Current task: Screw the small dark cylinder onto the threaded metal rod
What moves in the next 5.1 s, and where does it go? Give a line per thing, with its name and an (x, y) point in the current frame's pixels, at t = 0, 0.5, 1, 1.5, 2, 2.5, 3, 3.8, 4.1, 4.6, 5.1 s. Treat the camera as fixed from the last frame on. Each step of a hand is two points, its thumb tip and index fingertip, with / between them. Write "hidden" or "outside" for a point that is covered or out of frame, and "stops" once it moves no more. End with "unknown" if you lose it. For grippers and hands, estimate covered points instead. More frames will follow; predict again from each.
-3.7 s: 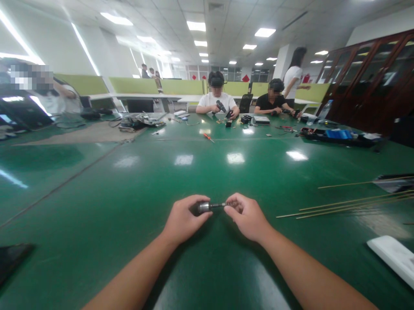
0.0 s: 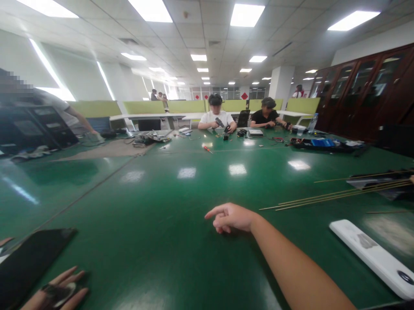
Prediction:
dark and silver cylindrical part with metal rod: hidden (199, 202) (208, 211) stops
right hand: (213, 227)/(205, 220) (224, 204)/(222, 195) (219, 216)/(217, 205) (216, 215)/(214, 210) (216, 214)/(213, 212) (216, 214)/(215, 213) stops

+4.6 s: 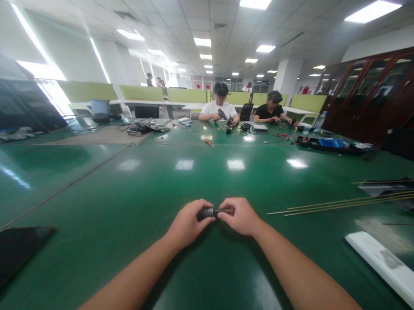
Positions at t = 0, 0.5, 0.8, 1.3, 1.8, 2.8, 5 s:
dark and silver cylindrical part with metal rod: (209, 213) (209, 212) (209, 212) (208, 211) (207, 211) (205, 209) outside
left hand: (211, 218)/(212, 209) (211, 218)/(211, 210) (211, 218)/(211, 210) (210, 218)/(211, 209) (210, 217)/(210, 209) (206, 215)/(208, 203) (189, 271)/(193, 241)
right hand: (220, 216)/(219, 214) (220, 215)/(220, 214) (221, 215)/(220, 214) (222, 215)/(221, 213) (223, 214)/(222, 212) (225, 212)/(224, 210) (219, 245)/(212, 238)

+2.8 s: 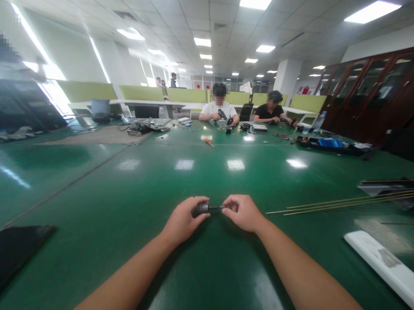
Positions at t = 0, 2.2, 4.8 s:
dark and silver cylindrical part with metal rod: (204, 208) outside (130, 225)
left hand: (206, 214)/(208, 202) (189, 269)/(193, 239) (142, 223)/(130, 213)
right hand: (224, 211)/(224, 210) (219, 244)/(212, 236) (223, 216)/(219, 211)

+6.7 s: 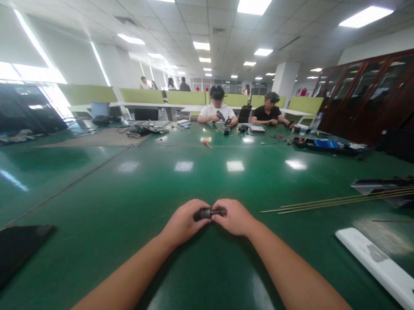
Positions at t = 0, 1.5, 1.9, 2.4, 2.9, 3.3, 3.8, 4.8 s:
dark and silver cylindrical part with metal rod: (206, 214) (205, 213) (205, 213) (205, 213) (203, 212) (203, 213) (203, 212) (191, 198)
left hand: (209, 219)/(211, 212) (207, 219)/(209, 211) (206, 218)/(208, 211) (206, 219)/(208, 211) (205, 218)/(206, 209) (205, 217)/(206, 209) (204, 217)/(206, 209) (195, 203)/(192, 196)
right hand: (214, 218)/(212, 215) (214, 217)/(212, 215) (214, 217)/(213, 215) (215, 217)/(214, 214) (216, 216)/(215, 213) (216, 216)/(216, 214) (217, 215)/(218, 214) (220, 213)/(220, 212)

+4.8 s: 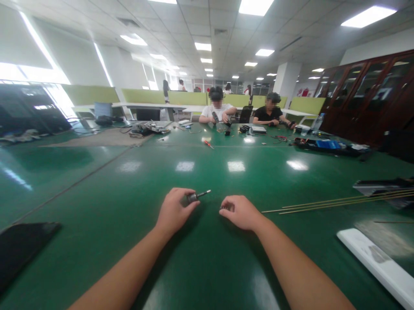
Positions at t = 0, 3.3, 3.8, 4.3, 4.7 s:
dark and silver cylindrical part with metal rod: (193, 197) (24, 299) (126, 251) (177, 227) (205, 213)
right hand: (221, 212)/(222, 211) (212, 233)/(205, 223) (212, 234)/(205, 224) (212, 223)/(210, 214) (214, 221)/(208, 206)

